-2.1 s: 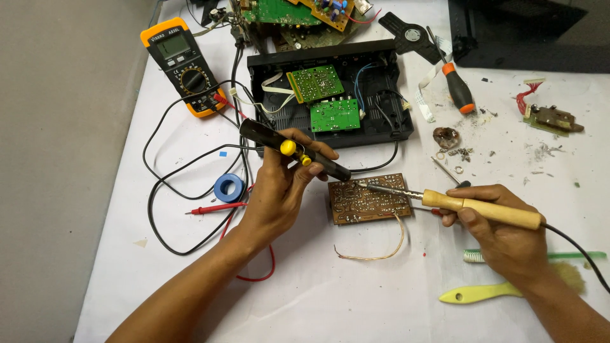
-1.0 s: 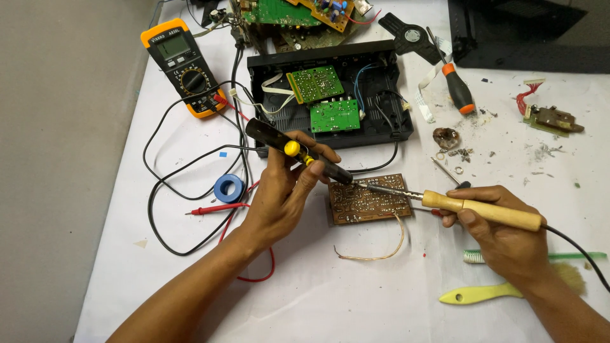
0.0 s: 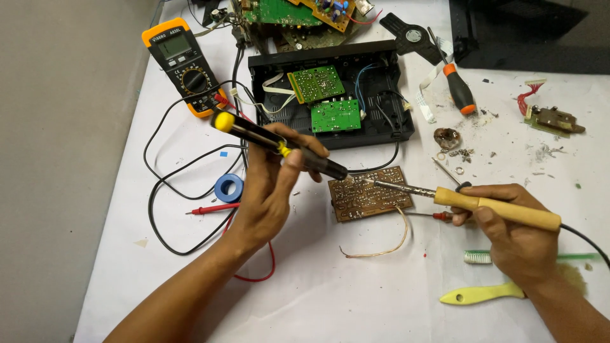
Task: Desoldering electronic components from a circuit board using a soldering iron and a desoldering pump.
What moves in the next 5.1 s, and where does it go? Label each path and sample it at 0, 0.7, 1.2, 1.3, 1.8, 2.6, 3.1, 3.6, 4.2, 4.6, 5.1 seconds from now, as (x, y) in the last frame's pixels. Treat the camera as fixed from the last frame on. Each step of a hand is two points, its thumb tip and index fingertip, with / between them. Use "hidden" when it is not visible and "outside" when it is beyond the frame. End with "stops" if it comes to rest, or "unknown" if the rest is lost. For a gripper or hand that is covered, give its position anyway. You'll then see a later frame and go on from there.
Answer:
black desoldering pump with yellow plunger: (284, 149) (349, 182) (311, 189) (298, 192) (270, 166) (245, 141) (255, 142) (245, 132) (256, 135) (257, 134) (306, 155)
soldering iron with wooden handle: (461, 201) (483, 190) (485, 189) (484, 188) (483, 188) (450, 197) (419, 207) (416, 208) (417, 210) (433, 207) (484, 197)
brown circuit board with attached wire: (370, 194) (373, 198) (357, 207) stops
left hand: (294, 154)/(295, 140) (347, 226)/(330, 193) (343, 214)/(308, 200) (319, 200)/(293, 207) (273, 174)/(281, 185) (258, 141)/(260, 136) (269, 143)/(264, 135) (253, 130)/(250, 126) (261, 133)/(259, 131) (263, 134)/(260, 130) (310, 161)/(303, 150)
right hand: (480, 206)/(471, 194) (507, 192)/(495, 183) (510, 190)/(497, 181) (509, 190)/(497, 181) (508, 190)/(494, 181) (471, 205)/(462, 190) (431, 215)/(428, 201) (430, 216)/(427, 201) (429, 217)/(426, 202) (451, 210)/(444, 198) (517, 190)/(499, 189)

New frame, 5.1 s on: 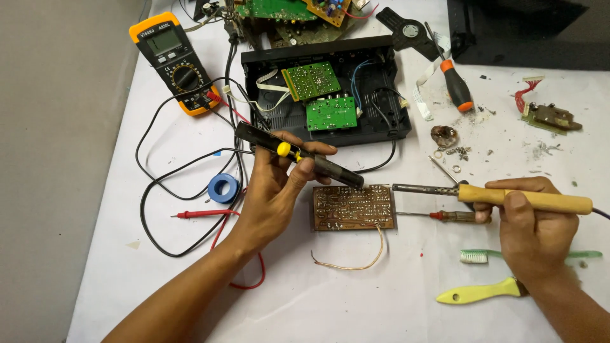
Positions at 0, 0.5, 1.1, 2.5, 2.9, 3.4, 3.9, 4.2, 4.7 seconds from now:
black desoldering pump with yellow plunger: (300, 155) (303, 154) (303, 154) (303, 154) (306, 155) (313, 157) (315, 158) (317, 158) (248, 132)
soldering iron with wooden handle: (482, 195) (473, 195) (474, 195) (476, 196) (476, 196) (475, 195) (475, 196) (476, 197) (495, 190)
left hand: (305, 162)/(298, 150) (307, 159)/(300, 149) (306, 158)/(299, 148) (306, 158)/(299, 149) (310, 160)/(303, 150) (321, 164)/(312, 152) (323, 163)/(315, 151) (324, 162)/(316, 153) (235, 127)/(240, 105)
right hand: (516, 189)/(497, 187) (503, 189)/(488, 191) (500, 190)/(488, 189) (504, 189)/(489, 191) (502, 188)/(488, 190) (502, 189)/(488, 190) (501, 190)/(487, 191) (502, 189)/(488, 192) (527, 184)/(510, 186)

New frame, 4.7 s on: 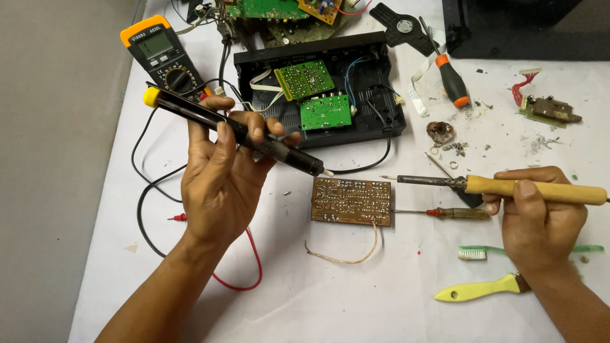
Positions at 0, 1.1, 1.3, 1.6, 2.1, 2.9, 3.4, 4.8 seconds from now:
black desoldering pump with yellow plunger: (238, 133) (272, 144) (307, 149) (349, 150) (376, 136) (377, 142) (374, 141) (340, 124)
soldering iron with wooden handle: (492, 187) (484, 186) (477, 189) (478, 190) (477, 191) (478, 192) (483, 190) (493, 189)
left hand: (225, 129)/(230, 107) (273, 146)/(289, 111) (323, 161)/(323, 130) (371, 171)/(367, 141) (396, 157)/(394, 127) (396, 162)/(394, 138) (394, 160)/(393, 137) (356, 131)/(355, 114)
right hand: (524, 180)/(507, 182) (511, 181)/(494, 182) (505, 184)/(492, 182) (503, 183)/(492, 184) (502, 184)/(490, 184) (504, 185)/(493, 186) (513, 185)/(498, 185) (519, 181)/(504, 184)

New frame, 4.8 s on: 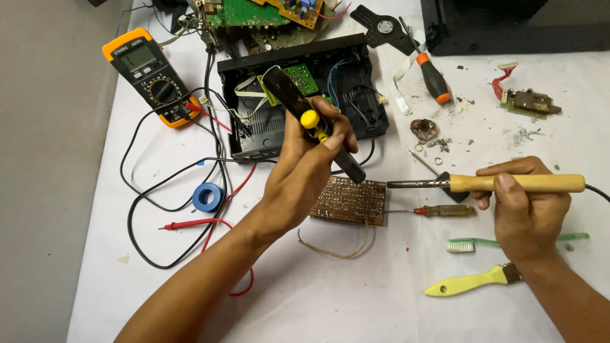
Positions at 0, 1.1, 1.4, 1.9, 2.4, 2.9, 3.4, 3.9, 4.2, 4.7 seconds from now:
black desoldering pump with yellow plunger: (315, 128) (328, 130) (330, 130) (334, 133) (337, 135) (336, 135) (333, 136) (280, 114) (218, 111) (200, 102)
soldering iron with wooden handle: (476, 183) (469, 182) (469, 183) (470, 183) (471, 183) (471, 183) (473, 183) (490, 173) stops
left hand: (331, 134)/(330, 117) (345, 139)/(344, 121) (347, 140)/(347, 123) (351, 143)/(351, 125) (354, 145)/(353, 128) (351, 144)/(351, 129) (346, 141)/(346, 131) (293, 99)/(291, 104) (148, 35)/(224, 120) (172, 65)/(210, 93)
right hand: (500, 174)/(486, 178) (495, 175)/(481, 178) (495, 174)/(480, 179) (495, 174)/(481, 178) (496, 173)/(482, 178) (495, 174)/(481, 179) (497, 173)/(482, 179) (521, 166)/(505, 171) stops

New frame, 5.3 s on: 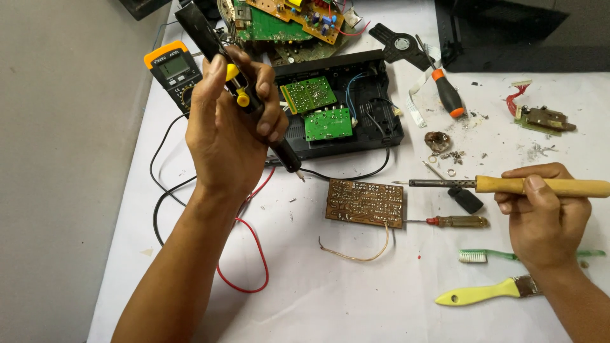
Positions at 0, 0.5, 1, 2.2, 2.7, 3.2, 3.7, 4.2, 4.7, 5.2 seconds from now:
black desoldering pump with yellow plunger: (241, 93) (287, 116) (304, 131) (274, 118) (272, 108) (257, 111) (331, 143) (282, 133) (363, 185) (342, 188)
soldering iron with wooden handle: (501, 185) (479, 149) (429, 153) (520, 140) (503, 146) (495, 148) (518, 167) (524, 163) (513, 169) (527, 167)
left hand: (221, 64)/(246, 68) (296, 104)/(277, 96) (319, 125)/(298, 115) (255, 84)/(290, 118) (268, 82)/(284, 103) (256, 96)/(259, 90) (365, 176)/(340, 151) (259, 68)/(283, 100) (358, 227)/(350, 186) (334, 234)/(328, 197)
right hand: (532, 177)/(515, 179) (438, 210)/(468, 186) (388, 208)/(419, 191) (462, 178)/(497, 174) (454, 183)/(481, 179) (453, 182)/(477, 180) (541, 191)/(530, 157) (551, 185)/(534, 154) (549, 191)/(523, 155) (557, 166)/(535, 163)

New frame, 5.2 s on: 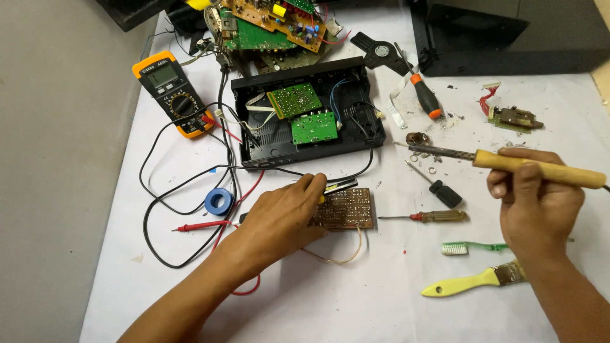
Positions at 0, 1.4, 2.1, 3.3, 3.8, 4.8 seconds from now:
black desoldering pump with yellow plunger: (329, 189) (292, 142) (296, 145) (298, 146) (297, 146) (303, 149)
soldering iron with wooden handle: (498, 163) (451, 189) stops
brown circuit board with attached wire: (343, 210) (331, 207) stops
left hand: (323, 233)/(316, 197) (295, 142)/(297, 130) (300, 146)/(300, 135) (300, 145)/(301, 136) (300, 146)/(300, 136) (307, 151)/(307, 139)
right hand: (523, 160)/(505, 159) (461, 179)/(454, 186) stops

